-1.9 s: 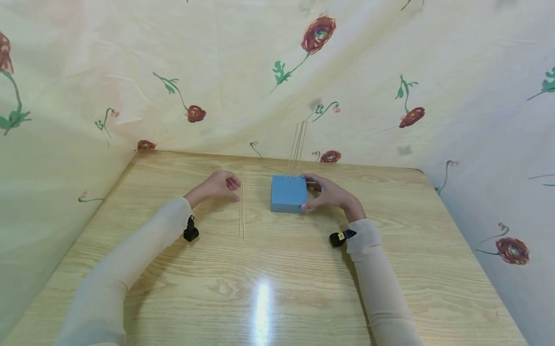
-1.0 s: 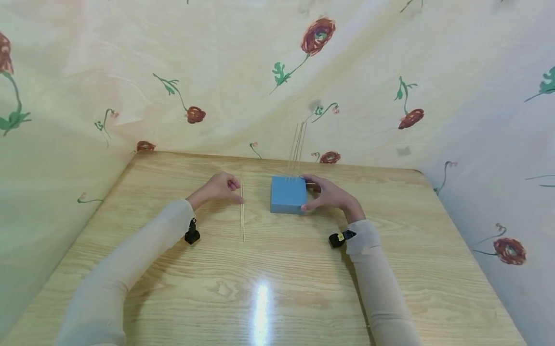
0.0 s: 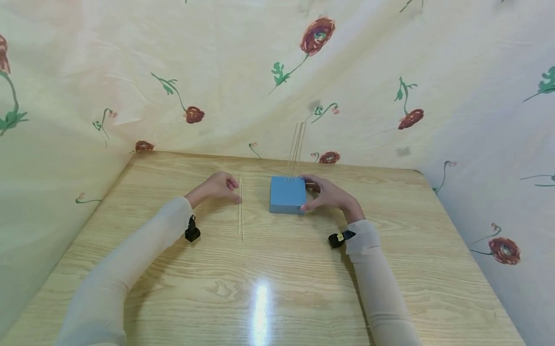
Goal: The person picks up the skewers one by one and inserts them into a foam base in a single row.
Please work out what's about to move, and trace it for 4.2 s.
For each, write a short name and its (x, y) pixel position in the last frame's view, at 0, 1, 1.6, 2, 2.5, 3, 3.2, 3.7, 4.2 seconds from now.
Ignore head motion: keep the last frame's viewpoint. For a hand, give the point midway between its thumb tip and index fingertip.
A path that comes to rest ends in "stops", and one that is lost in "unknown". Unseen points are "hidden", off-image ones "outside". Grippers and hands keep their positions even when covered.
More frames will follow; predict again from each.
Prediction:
thin wooden skewer: (239, 204) (235, 202) (230, 199) (220, 199) (215, 198) (216, 197) (217, 197) stops
left hand: (248, 195) (246, 195) (242, 195) (235, 194) stops

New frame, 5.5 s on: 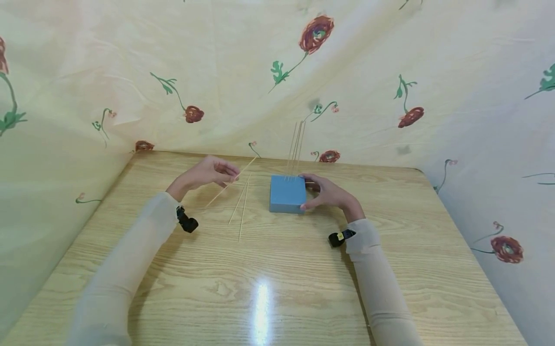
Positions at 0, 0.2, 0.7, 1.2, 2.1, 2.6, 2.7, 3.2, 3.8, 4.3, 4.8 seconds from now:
thin wooden skewer: (232, 182) (235, 178) (243, 168) (257, 156) (277, 148) (283, 149) stops
left hand: (245, 176) (249, 171) (256, 161) (267, 151) (288, 145) (293, 146) stops

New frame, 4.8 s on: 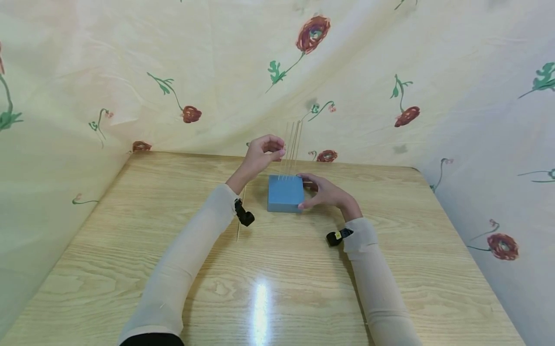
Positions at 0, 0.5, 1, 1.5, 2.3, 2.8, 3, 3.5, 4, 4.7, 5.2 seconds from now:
thin wooden skewer: (238, 198) (238, 198) (238, 198) (238, 198) (238, 198) (238, 198) (238, 198) (238, 198) (235, 198) (225, 198) (225, 197)
left hand: (294, 148) (295, 149) (293, 150) (281, 154) (262, 171) (253, 180) (251, 184) (252, 190) (251, 191) (243, 190) (241, 192)

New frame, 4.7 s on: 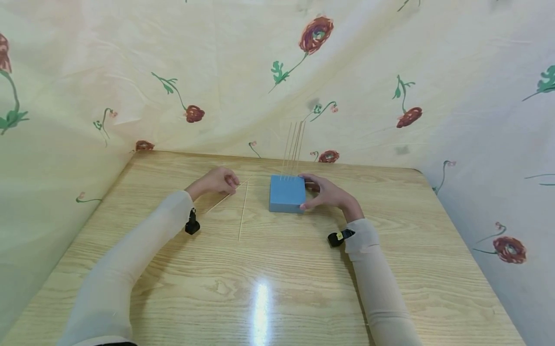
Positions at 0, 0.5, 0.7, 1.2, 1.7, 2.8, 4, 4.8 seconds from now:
thin wooden skewer: (227, 197) (228, 196) (227, 196) (228, 195) (229, 194) (230, 189) (239, 178) (255, 167)
left hand: (245, 189) (243, 192) (243, 193) (242, 193) (242, 193) (243, 187) (251, 172) (267, 162)

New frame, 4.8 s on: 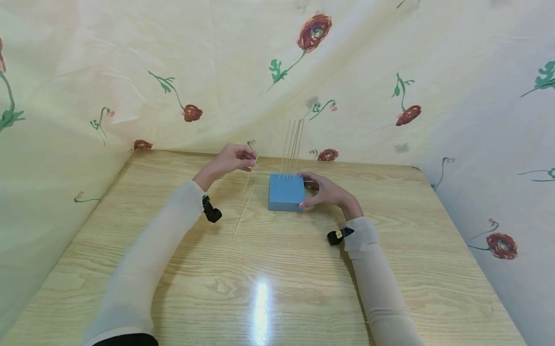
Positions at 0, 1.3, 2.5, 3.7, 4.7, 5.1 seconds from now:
thin wooden skewer: (253, 166) (274, 148) (280, 146) (283, 147) stops
left hand: (265, 161) (285, 145) (290, 145) (292, 149) stops

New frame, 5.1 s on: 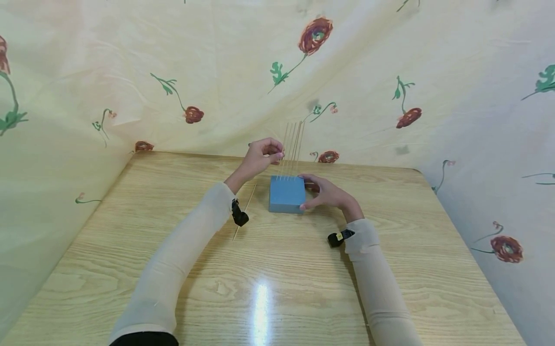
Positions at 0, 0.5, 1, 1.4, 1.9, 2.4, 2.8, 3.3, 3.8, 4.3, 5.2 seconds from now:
left hand: (292, 152) (291, 152) (290, 154) (288, 157) (279, 165) (267, 178) (260, 189) (258, 200) (259, 203) (256, 202) (249, 202)

